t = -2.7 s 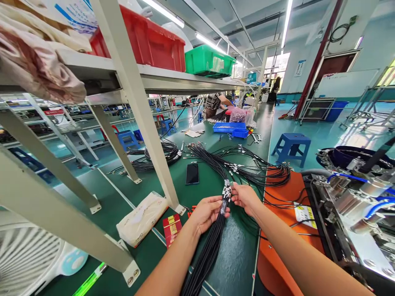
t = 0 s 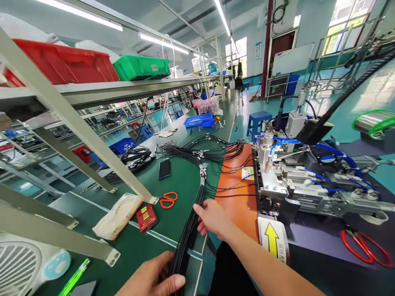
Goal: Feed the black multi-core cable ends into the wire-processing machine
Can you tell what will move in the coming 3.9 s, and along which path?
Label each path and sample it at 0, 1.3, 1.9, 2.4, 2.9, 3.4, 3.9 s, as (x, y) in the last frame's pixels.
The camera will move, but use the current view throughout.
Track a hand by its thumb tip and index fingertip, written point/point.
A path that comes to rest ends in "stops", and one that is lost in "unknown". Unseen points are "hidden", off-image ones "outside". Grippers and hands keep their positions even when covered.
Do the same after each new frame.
bundle of black cables: (190, 230) (191, 223) (190, 226) (191, 228) (188, 223) (194, 214) (196, 215)
right hand: (195, 203)/(198, 210) (199, 182)/(202, 186) (204, 180)/(207, 188) (201, 183)/(204, 186) (200, 177)/(204, 182) unknown

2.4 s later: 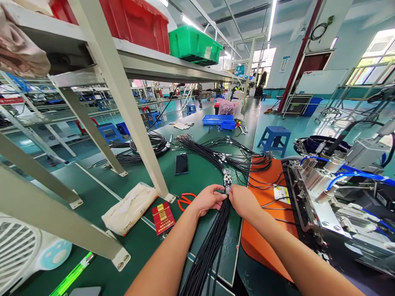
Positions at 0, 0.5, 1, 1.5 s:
bundle of black cables: (213, 243) (212, 237) (219, 227) (219, 227)

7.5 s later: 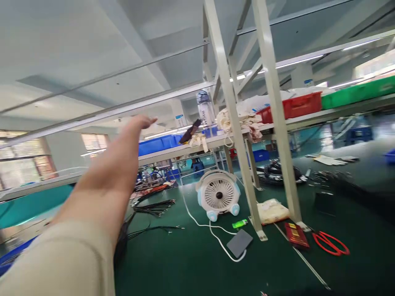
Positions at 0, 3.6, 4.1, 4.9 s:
bundle of black cables: hidden (394, 293) (394, 289) (380, 279)

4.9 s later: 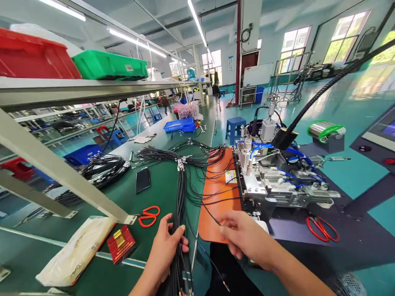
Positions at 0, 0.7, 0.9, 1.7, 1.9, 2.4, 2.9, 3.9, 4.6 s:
bundle of black cables: (180, 222) (180, 204) stops
black multi-core cable: (196, 197) (212, 191) (211, 192) (210, 196) stops
left hand: (185, 221)/(174, 213) (216, 223)/(220, 209) (253, 221)/(256, 220) (254, 214)/(253, 220) (253, 212)/(252, 219) stops
right hand: (219, 227)/(214, 222) (256, 223)/(251, 225) (259, 219)/(256, 216) (269, 221)/(269, 214) (267, 220)/(267, 212) (264, 218)/(260, 208) (261, 215)/(258, 216) (267, 208)/(261, 211) (263, 213)/(261, 212)

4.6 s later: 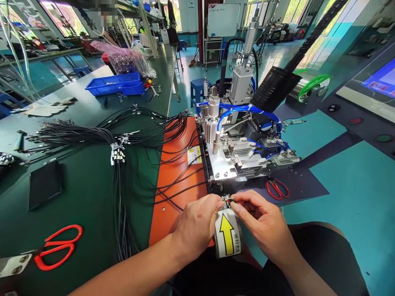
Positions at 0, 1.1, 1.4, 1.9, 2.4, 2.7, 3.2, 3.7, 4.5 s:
left hand: (219, 206)/(220, 213) (222, 206)/(221, 211) (223, 207)/(221, 212) (224, 209)/(223, 215) (224, 208)/(223, 215) (224, 209)/(222, 215) (222, 208)/(224, 207) (216, 205)/(225, 200) (215, 205)/(224, 201)
right hand: (234, 205)/(231, 202) (237, 204)/(233, 203) (234, 201)/(233, 205) (234, 198)/(233, 204) (238, 196)/(235, 204) (233, 196)/(234, 208) (233, 195)/(231, 205) stops

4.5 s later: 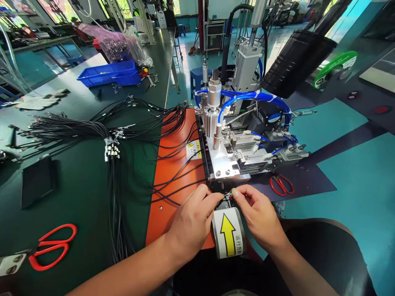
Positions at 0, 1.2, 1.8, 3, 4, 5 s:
black multi-core cable: (162, 194) (161, 195) (160, 196) (157, 197) (160, 199) (171, 194)
left hand: (216, 204)/(225, 200) (213, 205)/(223, 201) (214, 205)/(223, 203) (214, 204)/(223, 201) (208, 215)/(214, 206) (228, 215)/(235, 214)
right hand: (234, 191)/(232, 198) (233, 190)/(231, 199) (232, 196)/(232, 207) (233, 190)/(232, 196) (209, 290)/(206, 276) (242, 215)/(238, 202)

